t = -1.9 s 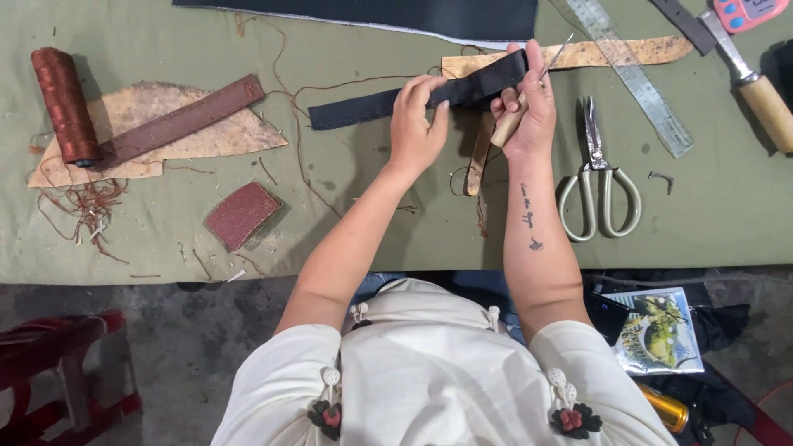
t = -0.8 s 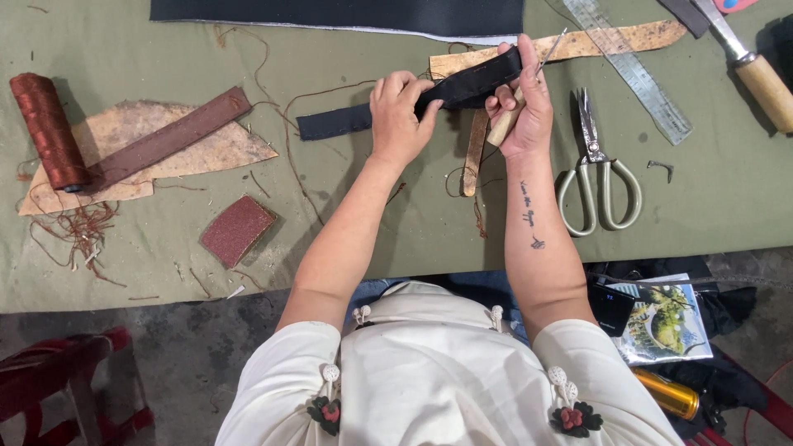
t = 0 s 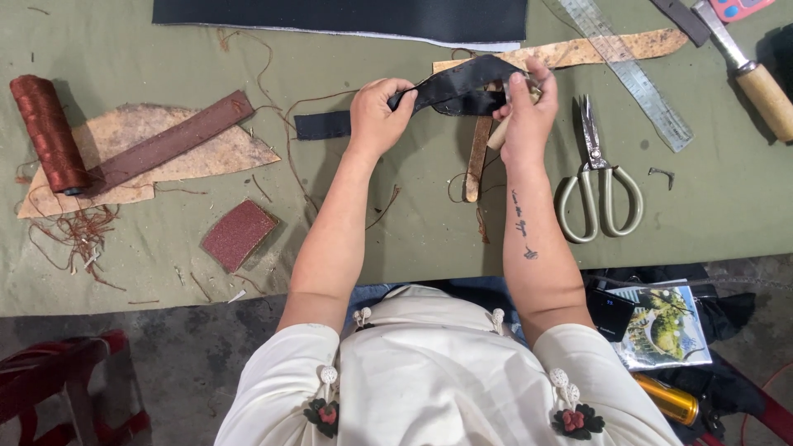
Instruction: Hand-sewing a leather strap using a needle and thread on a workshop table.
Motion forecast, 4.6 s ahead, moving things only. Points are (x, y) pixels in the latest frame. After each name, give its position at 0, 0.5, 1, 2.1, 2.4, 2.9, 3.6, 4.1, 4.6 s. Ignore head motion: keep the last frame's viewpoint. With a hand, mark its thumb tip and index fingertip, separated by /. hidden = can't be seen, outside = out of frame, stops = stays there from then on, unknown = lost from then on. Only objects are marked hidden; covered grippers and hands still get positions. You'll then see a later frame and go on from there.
black leather strap: (449, 83) (441, 82) (444, 81) (438, 77) (435, 76) (429, 76) (426, 74) (427, 73) (425, 81)
wooden-handled sewing awl: (520, 103) (525, 105) (483, 125) (439, 125) (437, 119) (432, 126) (429, 122) stops
left hand: (411, 93)/(414, 93) (408, 94)/(413, 92) (412, 96)/(413, 93) (401, 91)/(409, 82) (394, 92)/(410, 83) (395, 91)/(406, 85) (390, 88)/(402, 83) (390, 88)/(402, 82) (394, 90)/(398, 94)
right hand: (516, 76)/(525, 61) (548, 78)/(535, 65) (479, 97)/(482, 70) (431, 131)/(425, 105) (434, 123)/(430, 98) (426, 136)/(421, 108) (430, 130)/(422, 107) (430, 129)/(422, 108) (427, 135)/(419, 114)

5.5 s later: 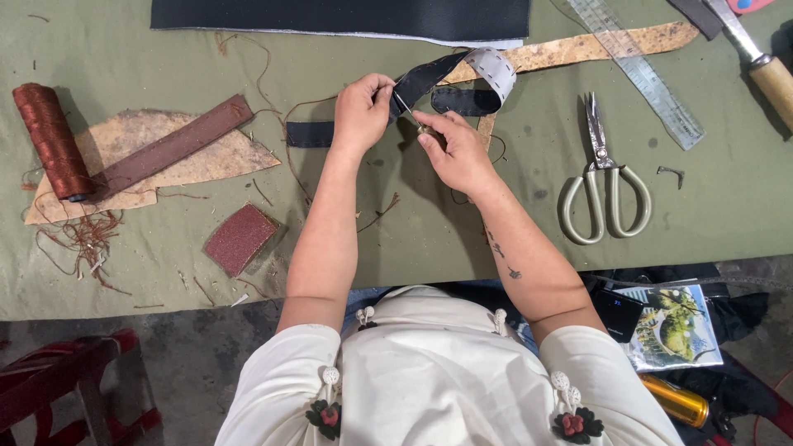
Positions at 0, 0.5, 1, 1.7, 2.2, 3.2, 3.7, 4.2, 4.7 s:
black leather strap: (419, 79) (419, 79) (419, 79) (424, 78) (423, 77) (424, 77) (426, 76) (429, 76) (438, 80)
left hand: (387, 88)/(395, 91) (386, 88)/(395, 89) (390, 87)/(396, 92) (389, 89)/(392, 94) (391, 88)/(394, 93) (392, 87)/(396, 94) (396, 88)/(397, 96) (399, 90)/(400, 95) (411, 94)/(412, 98)

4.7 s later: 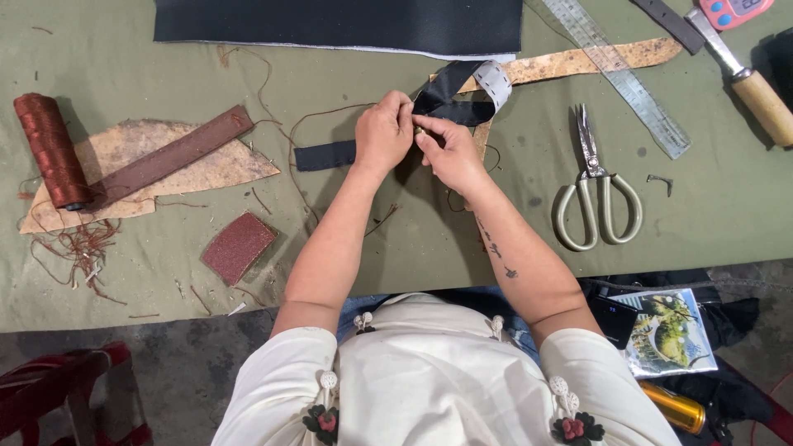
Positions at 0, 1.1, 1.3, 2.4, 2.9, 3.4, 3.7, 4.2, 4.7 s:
wooden-handled sewing awl: (421, 133) (423, 132) (423, 132) (429, 126) (434, 120) stops
long brown sewing thread: (291, 136) (291, 136) (291, 136) (296, 140) (301, 135) (315, 212) (299, 142) stops
left hand: (407, 105)/(408, 109) (409, 104)/(414, 102) (409, 104)/(413, 104) (401, 103)/(413, 81) (387, 99)/(393, 100) (364, 98)/(369, 88) (402, 93)/(412, 68) (412, 96)/(416, 102) (405, 85)/(414, 74)
right hand: (419, 134)/(411, 113) (423, 142)/(418, 117) (423, 145)/(418, 120) (426, 135)/(425, 111) stops

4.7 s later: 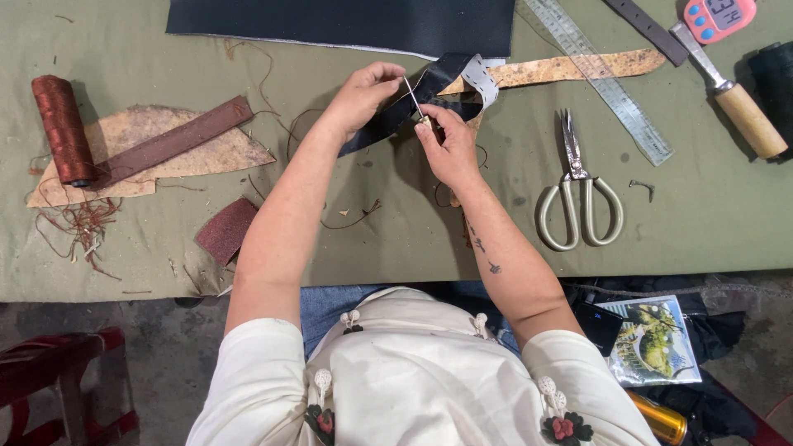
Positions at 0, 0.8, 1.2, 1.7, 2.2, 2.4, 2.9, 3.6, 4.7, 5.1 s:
long brown sewing thread: (290, 131) (308, 199) (345, 119) (323, 67) (232, 57) (293, 90) (264, 90) (263, 91) (259, 103) (259, 103)
left hand: (397, 84)/(406, 75) (397, 95)/(398, 102) (383, 79)/(376, 92) (307, 67)/(308, 69) outside/(73, 35) (224, 30)/(205, 15) (407, 88)/(420, 87) (406, 70)/(413, 78) (410, 106)/(408, 96) (407, 97)/(408, 101)

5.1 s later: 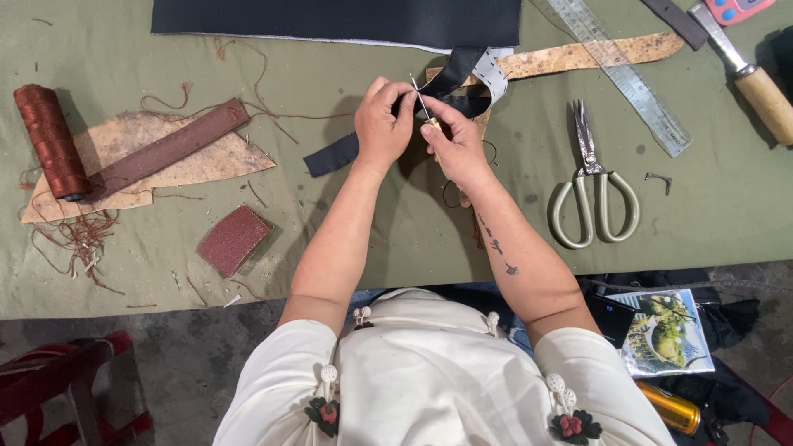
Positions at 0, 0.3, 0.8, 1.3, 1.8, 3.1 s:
black leather strap: (441, 82) (437, 81) (434, 80) (426, 86) (421, 83) (429, 87)
left hand: (411, 92)/(412, 95) (404, 90)/(408, 96) (403, 91)/(406, 97) (397, 88)/(399, 99) (396, 88)/(397, 102) (411, 98)/(413, 107)
right hand: (424, 127)/(421, 98) (423, 131)/(419, 103) (432, 142)/(428, 110) (431, 136)/(421, 118) (428, 140)/(418, 112) (438, 124)/(429, 111)

